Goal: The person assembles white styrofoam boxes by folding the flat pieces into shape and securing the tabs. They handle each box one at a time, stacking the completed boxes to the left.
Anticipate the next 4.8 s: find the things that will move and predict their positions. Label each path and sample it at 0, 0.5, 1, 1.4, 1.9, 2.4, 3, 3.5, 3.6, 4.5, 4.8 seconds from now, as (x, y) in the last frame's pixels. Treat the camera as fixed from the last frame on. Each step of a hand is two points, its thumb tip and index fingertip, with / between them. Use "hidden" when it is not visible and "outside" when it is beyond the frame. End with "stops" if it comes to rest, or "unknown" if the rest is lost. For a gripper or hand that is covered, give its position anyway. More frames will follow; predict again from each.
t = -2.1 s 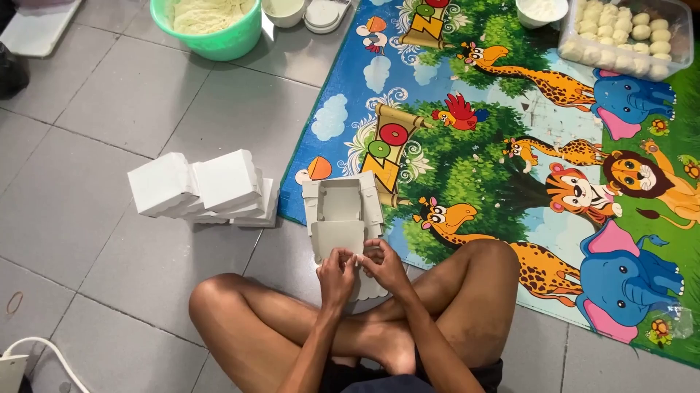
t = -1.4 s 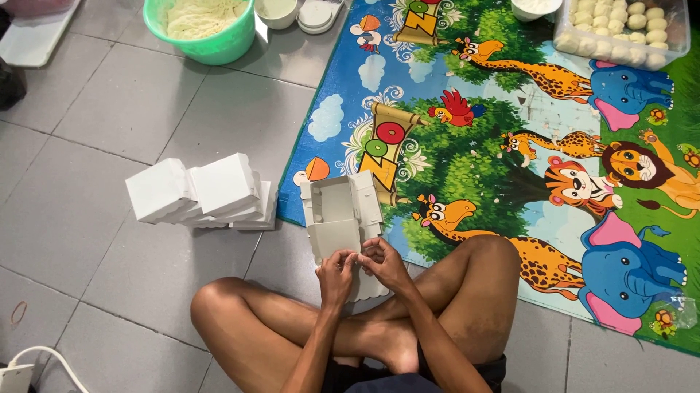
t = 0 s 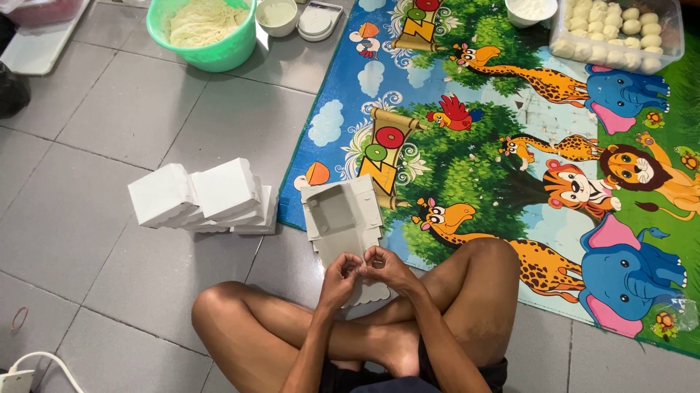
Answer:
white folding food box: (337, 230) (331, 250) (346, 259) (356, 249) (347, 257) (345, 259) (346, 249) (346, 241) (347, 241) (353, 237) (278, 201)
left hand: (362, 268)/(362, 260) (368, 268)/(358, 252) (323, 221)/(320, 222) (330, 248)/(327, 240) (296, 239)/(326, 249) (330, 248)/(328, 253) (339, 253)/(323, 253) (334, 248)/(329, 250) (334, 248)/(327, 250) (347, 253)/(328, 230) (269, 221)/(242, 219)
right hand: (358, 269)/(364, 260) (366, 267)/(365, 261) (364, 267)/(359, 237) (378, 246)/(378, 233) (370, 254)/(364, 243) (369, 246)/(369, 232) (361, 248)/(368, 237) (360, 241)/(366, 251) (360, 242)/(368, 251) (365, 245)/(360, 248) (371, 246)/(377, 235)

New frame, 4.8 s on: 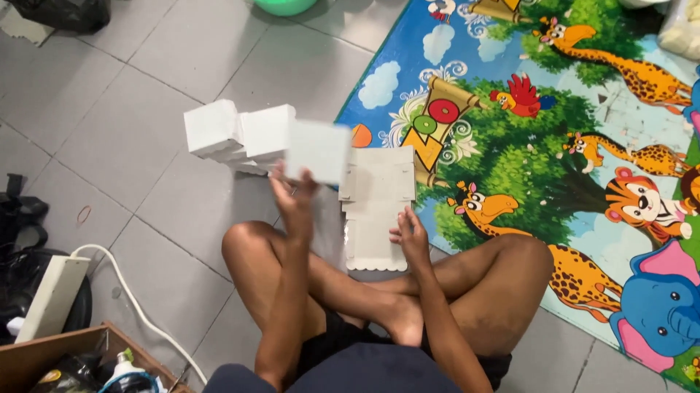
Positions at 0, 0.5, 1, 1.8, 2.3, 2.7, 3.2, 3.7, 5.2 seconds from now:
white folding food box: (318, 153) (253, 122) stops
left hand: (306, 170)/(281, 163) (235, 139)/(233, 163) (342, 199)/(325, 199) (370, 236)/(361, 215) (348, 210)/(331, 205) (356, 220)/(351, 228) (363, 223)/(353, 232) (355, 218)/(335, 198) (364, 214)/(351, 212)
right hand: (400, 217)/(408, 208) (403, 216)/(407, 207) (400, 223)/(415, 209) (397, 215)/(400, 216) (403, 214)/(399, 217) (404, 214)/(419, 198) (393, 217)/(418, 198) (391, 222)/(410, 202) (397, 220)/(405, 201)

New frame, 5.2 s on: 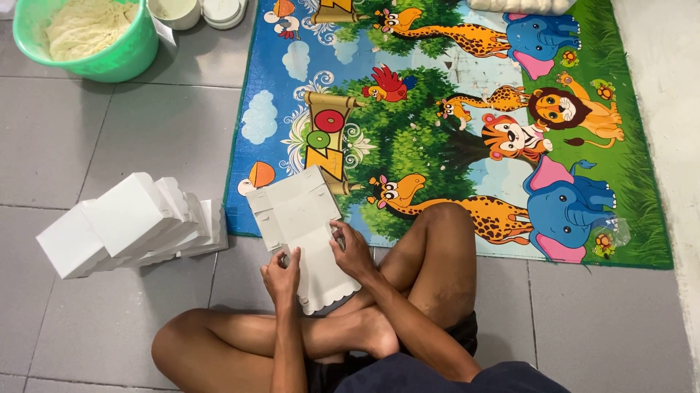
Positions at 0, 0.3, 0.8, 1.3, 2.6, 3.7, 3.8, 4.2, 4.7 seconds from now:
white folding food box: (305, 238) (302, 236) (305, 239) (305, 238) (345, 244) (291, 226) (289, 225) stops
left hand: (298, 250)/(285, 253) (278, 252)/(279, 254) (292, 256)/(296, 257) (280, 257)/(284, 243) (215, 265)/(246, 243) (272, 267)/(269, 270) (292, 260)/(267, 272) (340, 264)/(313, 251) (309, 268)/(284, 251)
right hand: (331, 243)/(330, 222) (334, 239)/(335, 218) (325, 239)/(331, 223) (341, 226)/(341, 212) (398, 200)/(395, 192) (322, 258)/(320, 251) (318, 259)/(318, 252) (324, 250)/(327, 253) (316, 254)/(320, 240)

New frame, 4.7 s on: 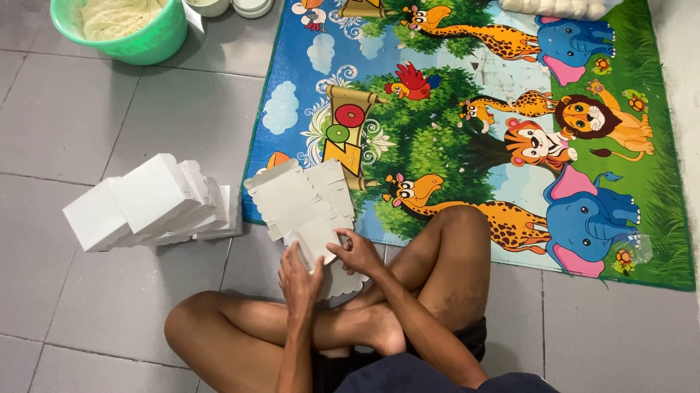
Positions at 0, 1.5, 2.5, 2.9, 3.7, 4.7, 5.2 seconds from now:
white folding food box: (299, 216) (313, 213) stops
left hand: (321, 260)/(297, 242) (310, 248)/(312, 233) (341, 259)/(340, 233) (336, 249)/(327, 238) stops
right hand: (329, 247)/(334, 234) (326, 252)/(330, 243) (336, 241)/(337, 258) (344, 236)/(344, 221) (338, 245)/(336, 226) stops

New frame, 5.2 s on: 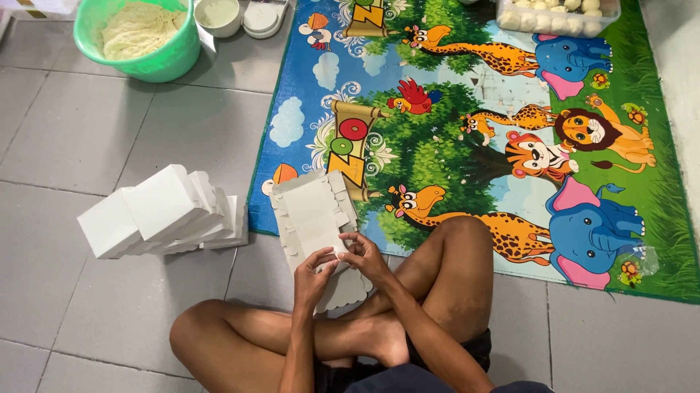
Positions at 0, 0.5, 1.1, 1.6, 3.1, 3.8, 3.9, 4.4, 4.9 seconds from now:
white folding food box: (315, 222) (315, 222) (315, 225) (312, 224) (318, 273) (281, 273) (281, 272) (288, 272) (289, 273)
left hand: (337, 263)/(333, 248) (341, 266)/(332, 248) (339, 264)/(333, 253) (337, 267)/(336, 258) (348, 268)/(359, 256) (313, 246)/(313, 243) (315, 246)/(315, 244) (329, 250)/(329, 247) (328, 250)/(329, 249)
right hand: (338, 255)/(341, 237) (338, 257)/(338, 239) (340, 255)/(341, 250) (332, 267)/(340, 265) (359, 240)/(348, 223) (333, 258)/(337, 252) (331, 260)/(335, 253) (338, 251)/(338, 253) (337, 249)/(338, 250)

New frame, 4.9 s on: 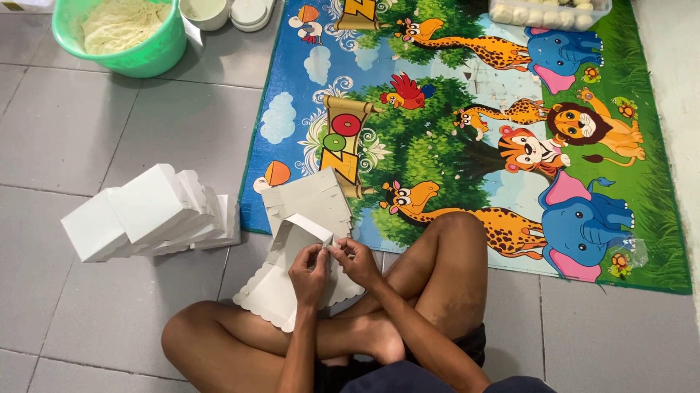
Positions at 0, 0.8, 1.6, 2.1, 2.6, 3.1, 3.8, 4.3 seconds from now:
white folding food box: (284, 273) (283, 274) (285, 272) (287, 274) (302, 280) (301, 273) (322, 237) (317, 243)
left hand: (323, 249)/(324, 248) (329, 251)/(329, 248) (328, 254)/(332, 245) (335, 256)/(336, 246) (346, 279)/(354, 281) (344, 280)/(353, 274) (294, 260)/(295, 247) (301, 259)/(274, 258)
right hand: (332, 248)/(334, 248) (335, 247)/(336, 249) (334, 247)/(336, 248) (334, 245)/(337, 249) (357, 225)/(341, 222) (361, 238)/(342, 226) (360, 245)/(348, 224) (337, 244)/(339, 223)

